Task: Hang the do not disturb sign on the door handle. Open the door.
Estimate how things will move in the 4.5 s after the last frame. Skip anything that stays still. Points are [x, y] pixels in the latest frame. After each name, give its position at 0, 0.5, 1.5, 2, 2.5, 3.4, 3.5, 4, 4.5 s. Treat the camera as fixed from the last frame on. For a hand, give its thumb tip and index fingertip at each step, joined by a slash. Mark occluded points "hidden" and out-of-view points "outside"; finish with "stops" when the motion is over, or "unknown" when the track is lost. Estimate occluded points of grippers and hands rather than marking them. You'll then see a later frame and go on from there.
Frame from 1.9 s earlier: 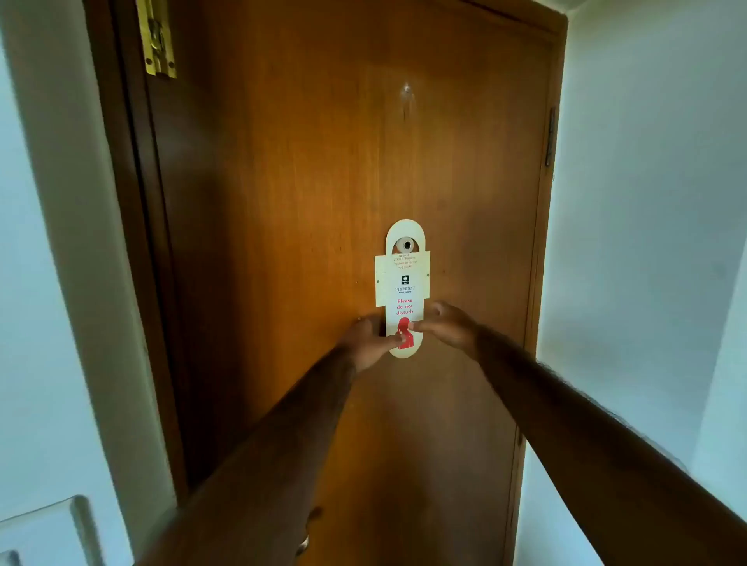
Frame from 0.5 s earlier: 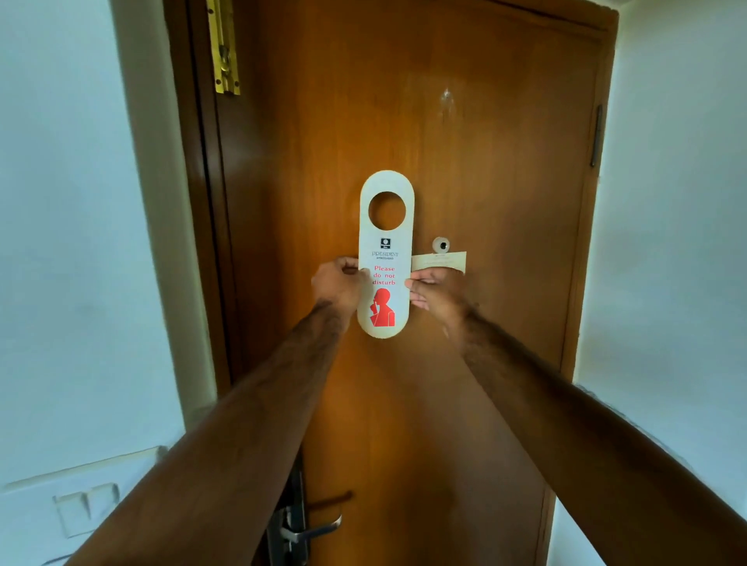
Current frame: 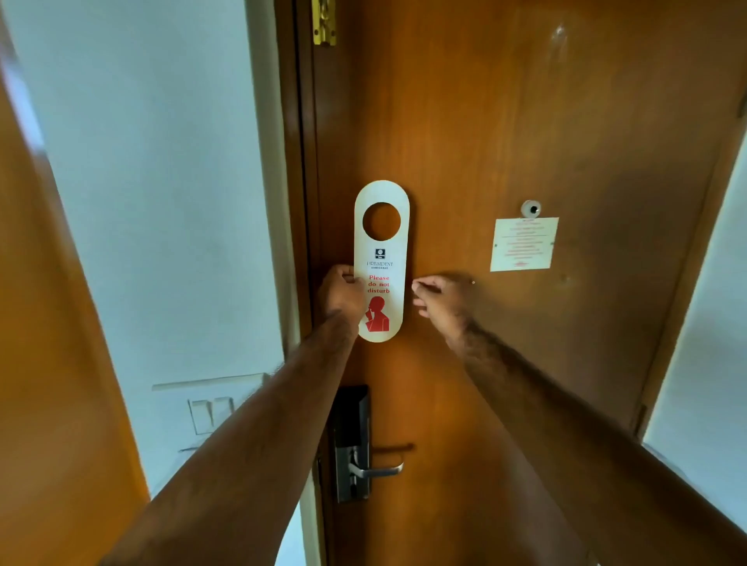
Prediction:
do not disturb sign: [381, 261] [363, 317] [360, 318] [357, 335] [364, 379] [297, 471] [296, 468] [343, 544] outside
wooden door with lever handle: [508, 303] [508, 303] [459, 322] [459, 348] [472, 388] [495, 437] [490, 432] [493, 334] [601, 355]
left hand: [363, 278]/[356, 271] [345, 335]/[342, 328] [347, 340]/[340, 333] [348, 354]/[341, 347] [352, 387]/[348, 380] [333, 449]/[331, 437] [335, 453]/[334, 441] [372, 513]/[379, 496] outside
right hand: [415, 287]/[415, 282] [375, 416]/[385, 412] [350, 465]/[361, 487] [347, 489]/[370, 511] [348, 549]/[395, 500] outside outside outside outside

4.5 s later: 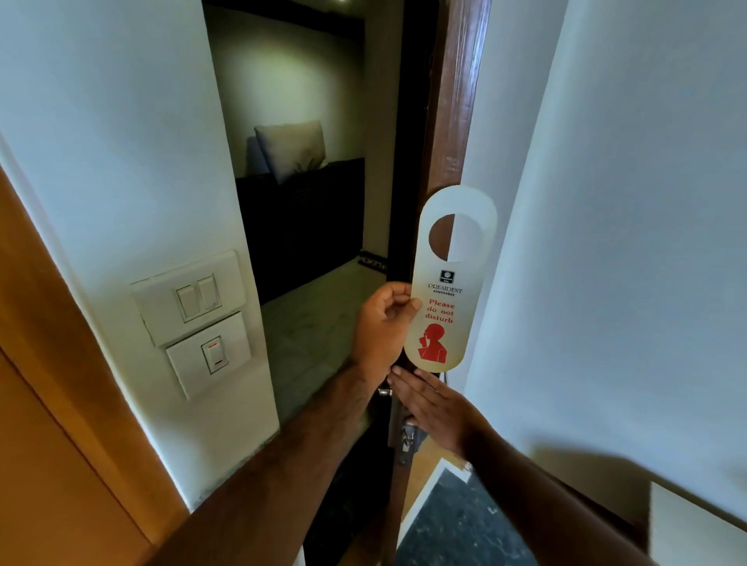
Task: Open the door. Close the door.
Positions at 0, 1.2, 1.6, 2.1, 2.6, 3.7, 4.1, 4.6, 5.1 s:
do not disturb sign: [447, 278] [404, 360] [414, 385] [446, 412] [439, 413] hidden hidden hidden hidden
wooden door with lever handle: [441, 169] [486, 257] [481, 265] [480, 270] [475, 271] [387, 244] [371, 243] [361, 225] [348, 223]
left hand: [413, 303]/[413, 294] [387, 381]/[388, 381] [398, 396]/[394, 394] [452, 446]/[434, 410] [408, 385]/[399, 348] [396, 289]/[398, 249] [355, 275]/[370, 240] [335, 251]/[327, 209] [316, 235]/[291, 203]
right hand: [411, 410]/[398, 372] [474, 412]/[459, 384] [472, 413]/[458, 386] [472, 413]/[458, 384] [464, 412]/[450, 383] [399, 431]/[387, 396] [364, 384]/[359, 350] [333, 373]/[334, 355] [304, 355]/[306, 339]

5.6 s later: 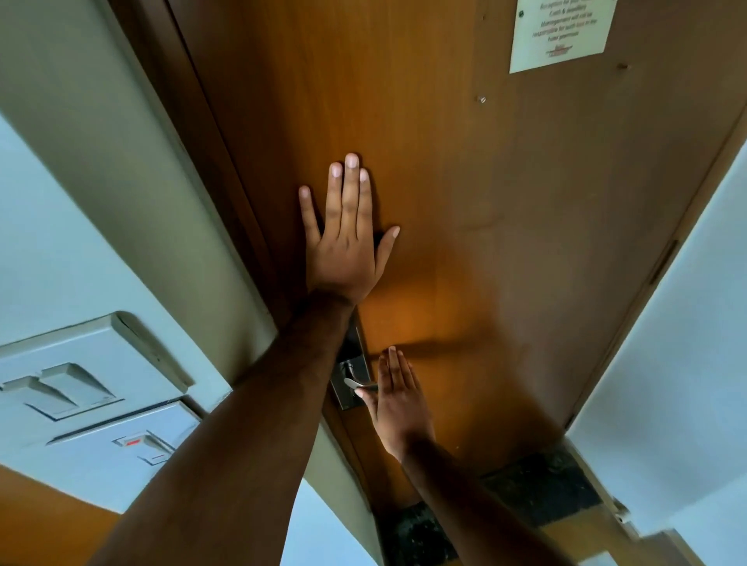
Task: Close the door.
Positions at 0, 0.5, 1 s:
right hand: [358, 383]/[383, 360] [352, 377]/[378, 347] [397, 349]/[418, 295]

